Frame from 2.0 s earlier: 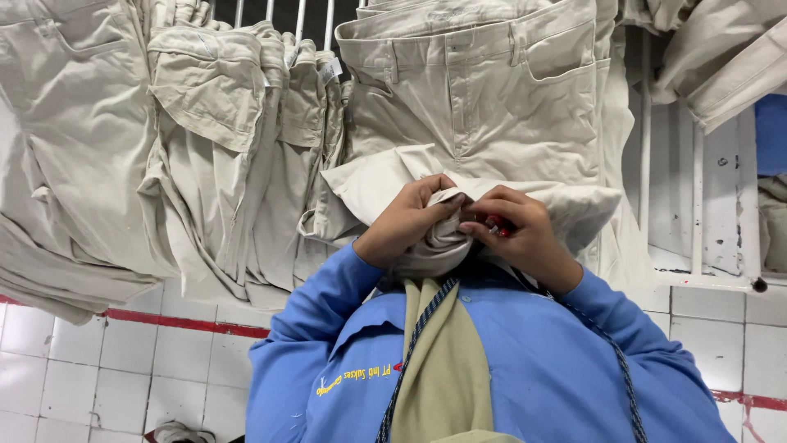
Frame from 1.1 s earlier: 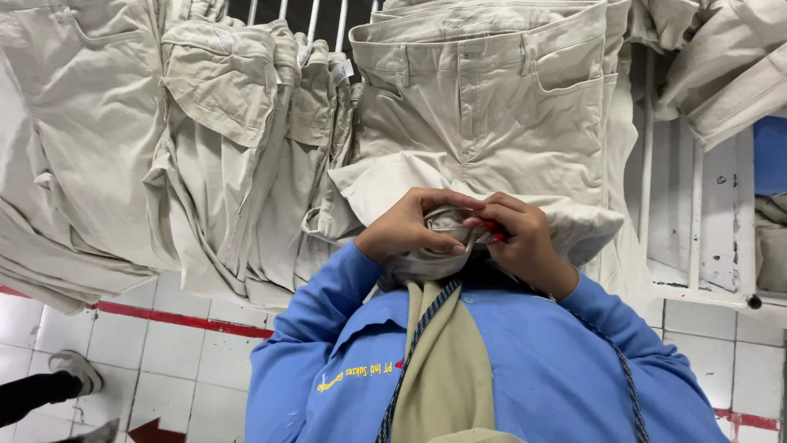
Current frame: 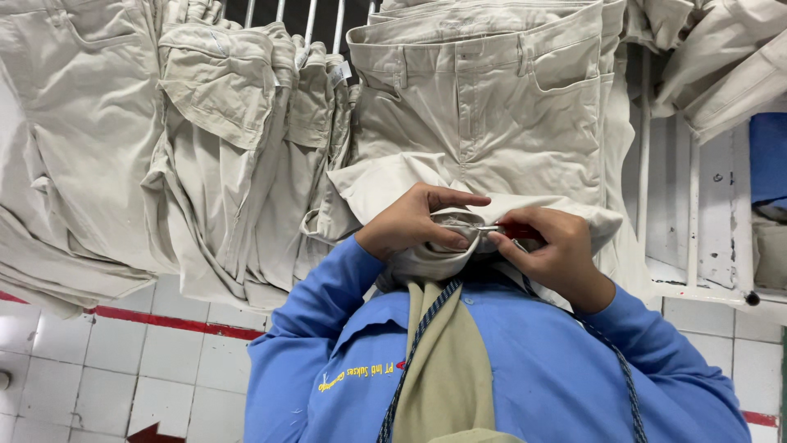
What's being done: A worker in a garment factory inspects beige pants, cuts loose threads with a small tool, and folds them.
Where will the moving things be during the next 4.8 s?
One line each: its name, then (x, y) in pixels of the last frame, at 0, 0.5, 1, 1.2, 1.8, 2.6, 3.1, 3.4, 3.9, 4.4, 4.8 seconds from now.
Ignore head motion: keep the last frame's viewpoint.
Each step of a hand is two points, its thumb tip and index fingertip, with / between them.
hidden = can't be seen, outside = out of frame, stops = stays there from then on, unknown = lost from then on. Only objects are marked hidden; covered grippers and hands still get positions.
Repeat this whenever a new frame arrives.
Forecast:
beige pants: (451, 221) (451, 223) (450, 218) (450, 219) (450, 215) (466, 203) (463, 220) (460, 222) (462, 215) (470, 208) (478, 208)
red thread snips: (508, 229) (502, 230) (496, 226) (496, 226) (491, 225) (483, 261) (505, 237) (498, 237) (508, 223) (502, 268) (517, 245)
left hand: (471, 255)/(489, 202) (475, 258)/(493, 202) (472, 256)/(491, 202) (473, 252)/(492, 203) (473, 252)/(492, 205) (471, 212)/(487, 182) (476, 208)/(488, 177) (475, 209)/(485, 188) (465, 197)/(474, 177) (451, 225)/(473, 219) (480, 209)/(488, 214)
right hand: (492, 244)/(501, 227) (479, 247)/(493, 222) (476, 245)/(487, 222) (475, 244)/(485, 221) (475, 239)/(484, 221) (466, 249)/(459, 240) (474, 251)/(473, 223) (474, 232)/(476, 235) (496, 236)/(496, 210) (485, 263)/(482, 249) (496, 244)/(501, 237)

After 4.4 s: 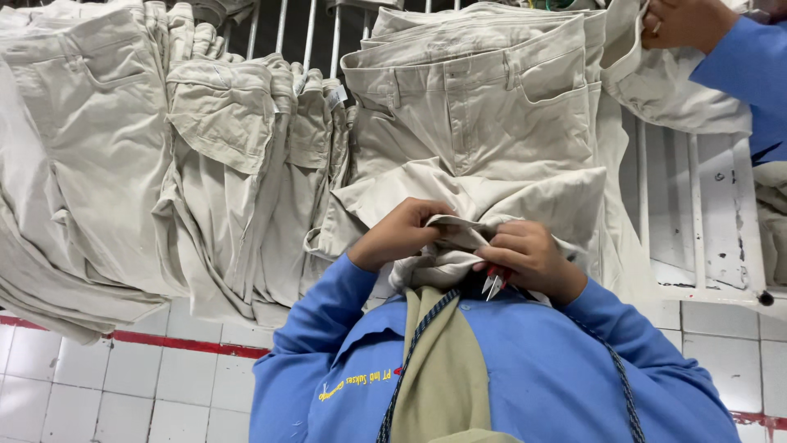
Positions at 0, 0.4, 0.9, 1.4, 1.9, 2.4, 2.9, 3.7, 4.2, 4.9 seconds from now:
beige pants: (462, 221) (471, 222) (467, 215) (466, 224) (467, 225) (457, 223) (460, 213) (431, 203) (442, 190) (440, 209)
red thread snips: (497, 279) (511, 256) (497, 247) (561, 205) (522, 217) (507, 223) (617, 180) (530, 210) (582, 187) (588, 216)
left hand: (446, 239)/(466, 232) (473, 222)/(481, 227) (480, 220)/(480, 221) (470, 220)/(468, 219) (475, 218)/(473, 215) (480, 220)/(478, 216) (431, 234)/(434, 235) (417, 225)/(418, 236) (405, 213)/(395, 196) (442, 275)/(453, 260)
right hand: (479, 276)/(476, 262) (489, 256)/(495, 249) (471, 244)/(475, 245) (526, 221)/(524, 210) (503, 234)/(508, 213) (486, 244)/(492, 224) (637, 178)/(618, 170) (509, 224)/(527, 223) (548, 181)/(564, 205) (552, 209)/(562, 223)

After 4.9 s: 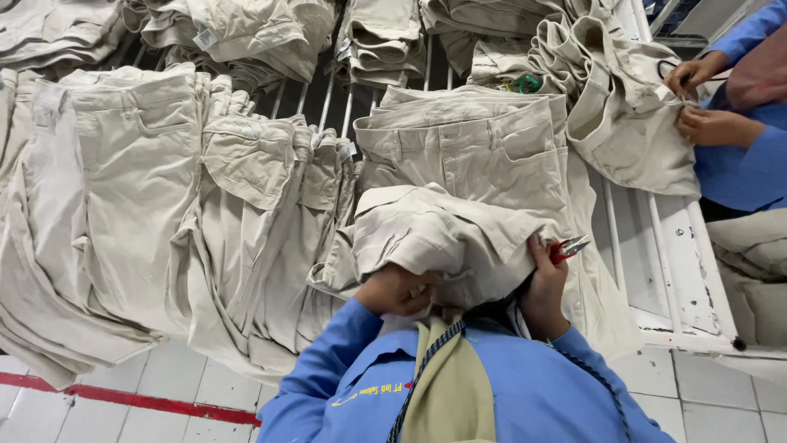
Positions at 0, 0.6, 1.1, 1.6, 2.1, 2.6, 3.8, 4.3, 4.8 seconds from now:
beige pants: (437, 240) (435, 247) (427, 247) (433, 242) (426, 247) (415, 242) (423, 239) stops
red thread snips: (564, 250) (564, 252) (552, 260) (511, 273) (493, 268) (493, 246) (497, 243) (495, 259) (496, 256)
left hand: (438, 298)/(448, 285) (463, 297)/(460, 272) (449, 265)/(454, 257) (467, 268)/(460, 262) (471, 273)/(471, 273) (471, 243)/(464, 250) (465, 254)/(467, 256) (470, 249)/(474, 250) (485, 240)/(477, 254)
right hand: (534, 243)/(543, 257) (527, 236)/(548, 262) (514, 248)/(540, 263) (484, 262)/(486, 262) (472, 271)/(481, 244) (465, 254)/(466, 253) (472, 251)/(478, 225) (478, 267)/(491, 248) (482, 263)/(492, 247)

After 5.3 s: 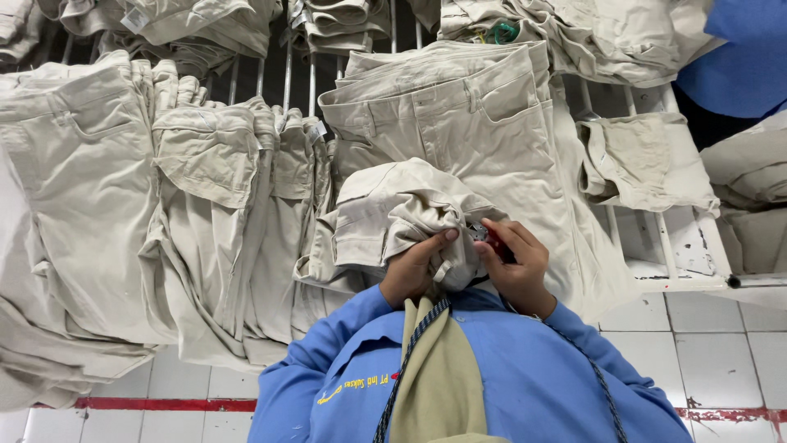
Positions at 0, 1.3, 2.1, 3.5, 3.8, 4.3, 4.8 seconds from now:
beige pants: (406, 221) (406, 224) (407, 222) (400, 224) (400, 223) (399, 225) (386, 239)
red thread snips: (493, 239) (478, 221) (477, 219) (472, 245) (455, 260) (465, 250) (451, 258)
left hand: (470, 224)/(467, 232) (475, 227)/(466, 232) (455, 242)/(464, 232) (429, 230)/(424, 225) (418, 226)/(412, 217) (441, 252)/(423, 227) (403, 278)/(393, 257)
right hand: (477, 247)/(484, 229) (452, 227)/(468, 241) (456, 221)/(458, 234) (454, 252)/(463, 259) (437, 269)/(450, 271) (454, 265)/(449, 250) (439, 273)/(435, 252)

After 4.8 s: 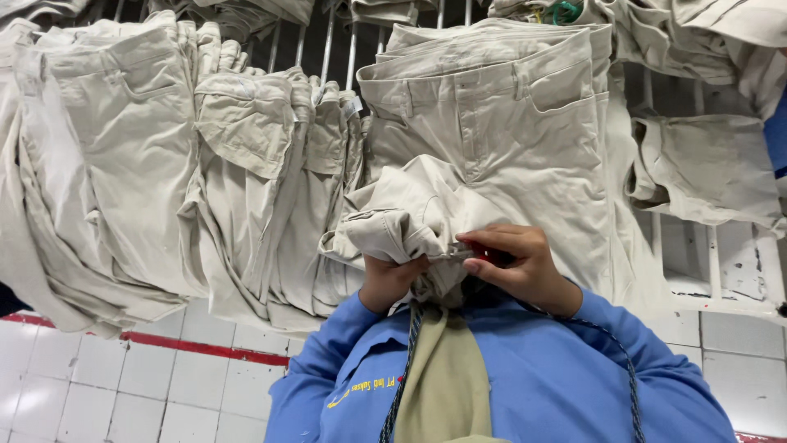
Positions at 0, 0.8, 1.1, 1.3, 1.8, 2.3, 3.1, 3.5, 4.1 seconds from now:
beige pants: (412, 224) (411, 232) (414, 231) (417, 229) (426, 222) (430, 221) stops
red thread snips: (477, 252) (481, 257) (487, 254) (490, 255) (501, 238) (513, 222) (503, 235) (513, 217) (510, 218)
left hand: (425, 265)/(417, 242) (444, 274)/(424, 232) (447, 272)/(427, 228) (450, 272)/(431, 226) (439, 231)/(422, 199) (458, 245)/(437, 203) (449, 249)/(450, 229) (463, 242)/(455, 214) (469, 231)/(460, 209)
right hand: (463, 267)/(461, 245) (465, 270)/(469, 253) (473, 268)/(479, 252) (474, 264)/(478, 252) (466, 235)/(507, 251) (476, 236)/(503, 247) (477, 239)/(495, 254) (482, 223)/(501, 237) (488, 206)/(518, 230)

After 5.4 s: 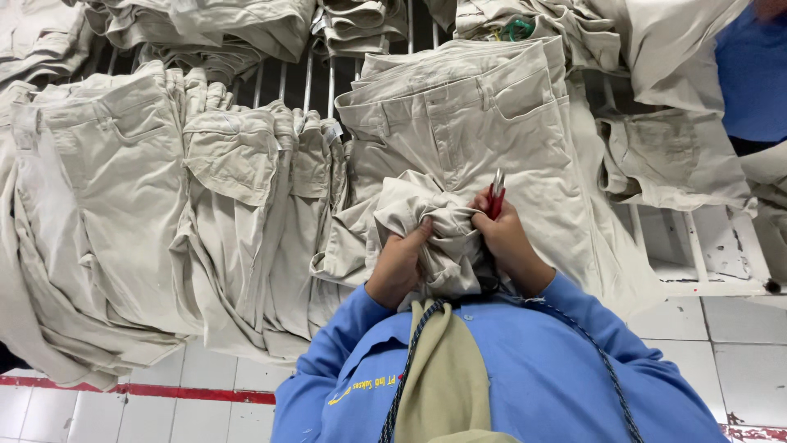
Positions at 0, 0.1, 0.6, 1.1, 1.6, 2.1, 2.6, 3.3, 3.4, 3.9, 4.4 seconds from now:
beige pants: (424, 228) (425, 225) (428, 236) (428, 237) (420, 233) (407, 236) stops
red thread snips: (496, 197) (489, 196) (490, 197) (491, 204) (495, 235) (499, 236) (480, 246) (484, 221) (485, 238) (474, 241) (485, 237)
left hand: (436, 222)/(433, 217) (435, 220)/(436, 215) (381, 228)/(357, 242) (458, 263)/(452, 243) (454, 257)/(452, 243) (451, 261)/(454, 242) (453, 263)/(455, 241) (451, 249)/(441, 236) (452, 250)/(442, 235) (453, 264)/(449, 241) (451, 258)/(450, 241)
right hand: (474, 226)/(482, 214) (469, 226)/(476, 215) (476, 234)/(480, 219) (461, 239)/(479, 221) (465, 260)/(470, 233) (467, 245)/(475, 252) (462, 248)/(466, 249) (481, 229)/(469, 207) (467, 247)/(465, 225) (460, 254)/(465, 239) (467, 240)/(469, 232)

